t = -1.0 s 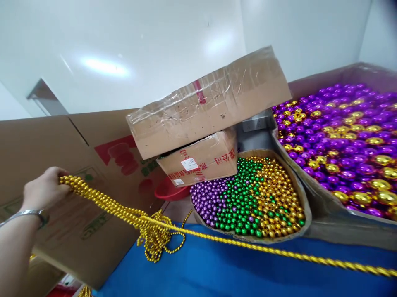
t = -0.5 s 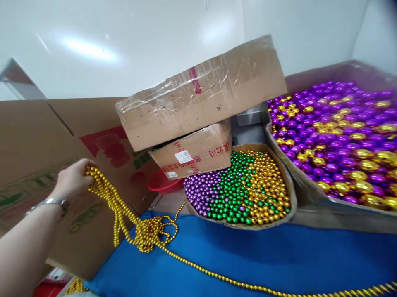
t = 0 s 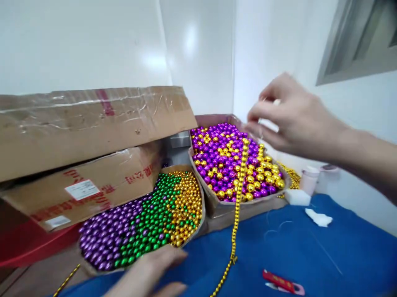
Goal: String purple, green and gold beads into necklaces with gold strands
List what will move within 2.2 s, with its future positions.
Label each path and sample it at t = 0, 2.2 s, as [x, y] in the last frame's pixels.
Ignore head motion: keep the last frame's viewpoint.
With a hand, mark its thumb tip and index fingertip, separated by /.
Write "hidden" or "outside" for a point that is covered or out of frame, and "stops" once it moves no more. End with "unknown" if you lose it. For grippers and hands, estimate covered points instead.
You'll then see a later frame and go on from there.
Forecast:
long gold bead strand: [236, 223] outside
left hand: [191, 281]/[196, 238] outside
right hand: [253, 122]/[259, 122] outside

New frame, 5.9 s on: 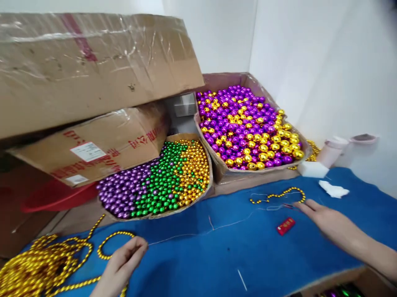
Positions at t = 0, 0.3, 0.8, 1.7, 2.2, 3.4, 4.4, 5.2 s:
long gold bead strand: [47, 262] [30, 274] [34, 270] hidden hidden hidden hidden hidden
short gold bead strand with thread: [282, 195] [282, 195] [282, 195] [289, 189] [288, 188] [294, 190] stops
pink thread snips: [299, 206] [212, 233] [217, 218] [316, 279] outside [324, 240] stops
long thin needle: [330, 212] [330, 212] [330, 212] [330, 212] [330, 212] [326, 203] [334, 204] [289, 234]
left hand: [149, 245]/[145, 255] [146, 246]/[142, 258] [140, 240]/[140, 239] [308, 259]/[303, 273] [321, 281]/[324, 294] [283, 218]/[282, 226] [278, 221]/[277, 227] [285, 227]/[281, 230]
right hand: [306, 215]/[288, 210] [214, 241]/[211, 231] [215, 232]/[216, 220] unknown

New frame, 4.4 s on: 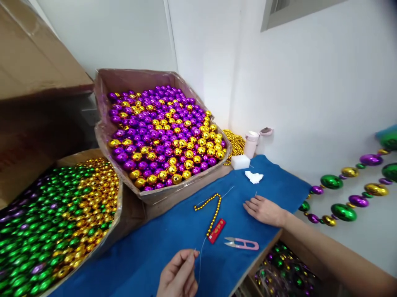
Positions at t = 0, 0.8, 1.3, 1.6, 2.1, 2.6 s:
long thin needle: [256, 196] [207, 262] [207, 264] stops
left hand: [194, 253]/[198, 256] [198, 261]/[200, 261] stops
right hand: [252, 211]/[245, 208] [215, 274]/[205, 273] [214, 275]/[205, 276] [213, 275]/[204, 275] [213, 276]/[205, 278] [214, 272]/[205, 276]

